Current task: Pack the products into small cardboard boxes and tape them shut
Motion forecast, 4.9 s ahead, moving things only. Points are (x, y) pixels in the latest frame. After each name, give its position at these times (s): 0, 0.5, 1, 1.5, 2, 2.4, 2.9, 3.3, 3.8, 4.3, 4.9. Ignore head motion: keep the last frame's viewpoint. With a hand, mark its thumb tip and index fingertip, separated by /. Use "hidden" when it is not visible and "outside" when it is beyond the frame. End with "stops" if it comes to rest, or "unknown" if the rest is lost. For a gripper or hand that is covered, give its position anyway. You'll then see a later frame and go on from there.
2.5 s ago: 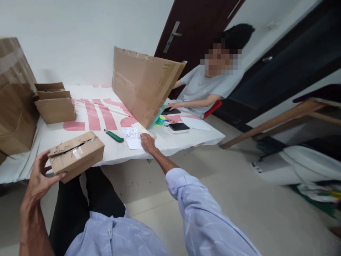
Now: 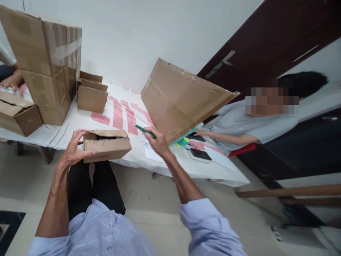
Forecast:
green utility knife: (147, 132) (139, 131) (136, 137) (132, 142) (134, 144) (135, 146) stops
left hand: (96, 152)/(90, 135) (92, 151)/(87, 134) (92, 153)/(87, 129) (93, 157)/(87, 128) (95, 159)/(88, 131) (95, 159)/(88, 131) (96, 158)/(90, 134) (96, 158)/(93, 141) (98, 159)/(96, 145) (100, 159)/(98, 145) (101, 160)/(99, 146)

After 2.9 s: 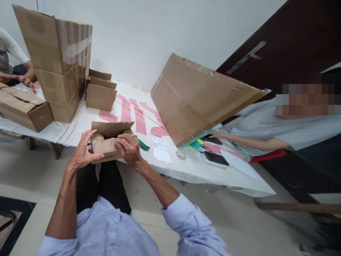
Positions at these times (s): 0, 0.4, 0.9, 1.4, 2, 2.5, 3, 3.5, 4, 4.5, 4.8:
small cardboard box: (111, 143) (111, 143) (112, 143) (112, 143) (113, 144) (113, 143) (116, 141) (115, 137) stops
left hand: (103, 155)/(98, 131) (103, 156)/(101, 139) (105, 157)/(104, 143) (108, 157)/(106, 143) (108, 157)/(106, 143) (109, 156)/(106, 144) (109, 151)/(104, 140) (106, 146)/(104, 137) (107, 143)/(107, 134) (107, 145)/(106, 136) (107, 146)/(104, 136)
right hand: (117, 141)/(112, 143) (114, 140)/(112, 144) (114, 141)/(114, 144) (114, 140)/(114, 146) (115, 141)/(115, 146) (119, 141)/(120, 146) (155, 136)/(151, 141) (195, 146)/(196, 149) (187, 147)/(187, 148) (185, 148)/(185, 147) (183, 148)/(180, 149)

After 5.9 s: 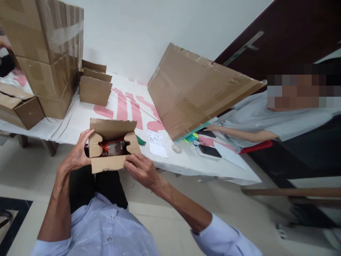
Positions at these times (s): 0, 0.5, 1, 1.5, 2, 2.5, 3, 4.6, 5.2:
small cardboard box: (113, 146) (112, 144) (112, 144) (110, 135) (111, 152) (123, 149) (123, 149) (116, 132) (96, 106)
red snack packet: (113, 148) (113, 148) (108, 150) (128, 119) (127, 135) (138, 123) (116, 103) (99, 99) hidden
left hand: (100, 160)/(96, 131) (99, 161)/(96, 130) (98, 161)/(96, 131) (97, 146)/(95, 118) (109, 139)/(119, 117) (105, 121)/(97, 87) (103, 102)/(93, 99) (90, 103)/(86, 96) (98, 123)/(95, 126)
right hand: (126, 162)/(124, 166) (115, 151)/(114, 149) (114, 145)/(116, 149) (140, 110)/(137, 116) (130, 117)/(129, 124) (155, 109)/(146, 106) (126, 109)/(122, 108) (131, 126)/(127, 128) (112, 105)/(111, 108)

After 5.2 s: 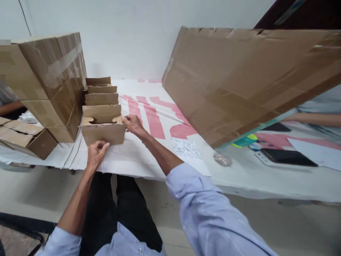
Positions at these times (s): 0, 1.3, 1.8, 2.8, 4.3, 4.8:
small cardboard box: (103, 127) (103, 107) stops
green utility knife: (161, 153) (161, 153) (153, 150) (152, 150) hidden (164, 170)
small cardboard box: (31, 141) (31, 141) (31, 141) (44, 147) (122, 158) (132, 157)
right hand: (122, 119)/(121, 123) (132, 149)/(129, 151) (154, 154)/(155, 150) (156, 156)/(154, 151) (138, 155)/(138, 145) (151, 151)/(150, 147)

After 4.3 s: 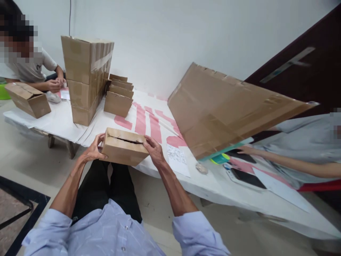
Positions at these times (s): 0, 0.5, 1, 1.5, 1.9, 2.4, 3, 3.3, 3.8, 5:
small cardboard box: (125, 147) (134, 147) (133, 143) (137, 144) (137, 145) (138, 145) (138, 146) stops
small white label sticker: hidden (121, 144) (130, 146) (133, 148) (134, 149) hidden hidden hidden hidden hidden
left hand: (109, 158)/(107, 134) (125, 163)/(121, 136) (134, 163)/(128, 138) (140, 164)/(131, 140) (140, 164)/(131, 141) (142, 164)/(133, 141) (142, 165)/(134, 143) (143, 165)/(135, 143) (143, 167)/(136, 144) (142, 168)/(138, 145)
right hand: (143, 142)/(143, 137) (153, 141)/(152, 141) (134, 144)/(131, 145) (135, 147)/(134, 149) (135, 147)/(135, 151) (135, 147)/(134, 151) (135, 147)/(135, 149) (136, 147)/(136, 149) (139, 148)/(137, 149) (136, 149)/(136, 153)

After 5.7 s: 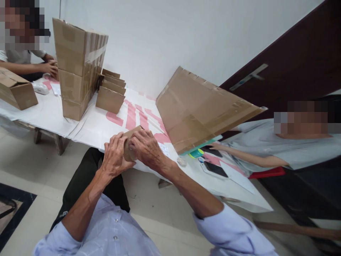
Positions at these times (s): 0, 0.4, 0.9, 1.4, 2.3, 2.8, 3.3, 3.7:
small cardboard box: (132, 142) (134, 142) (122, 139) (122, 137) (119, 138) (115, 141) (117, 142) (116, 145)
small white label sticker: hidden (144, 139) (180, 147) (162, 146) hidden hidden hidden hidden
left hand: (132, 162)/(129, 139) (129, 161)/(127, 138) (112, 150)/(104, 128) (111, 149)/(103, 127) (107, 152)/(100, 129) (102, 155)/(96, 133) (104, 151)/(96, 132) (102, 148)/(96, 141)
right hand: (131, 142)/(130, 147) (147, 136)/(147, 141) (178, 144)/(178, 147) (161, 150)/(161, 150) (158, 150)/(156, 148) (157, 151)/(154, 152) (147, 140)/(144, 141) (134, 146)/(136, 144)

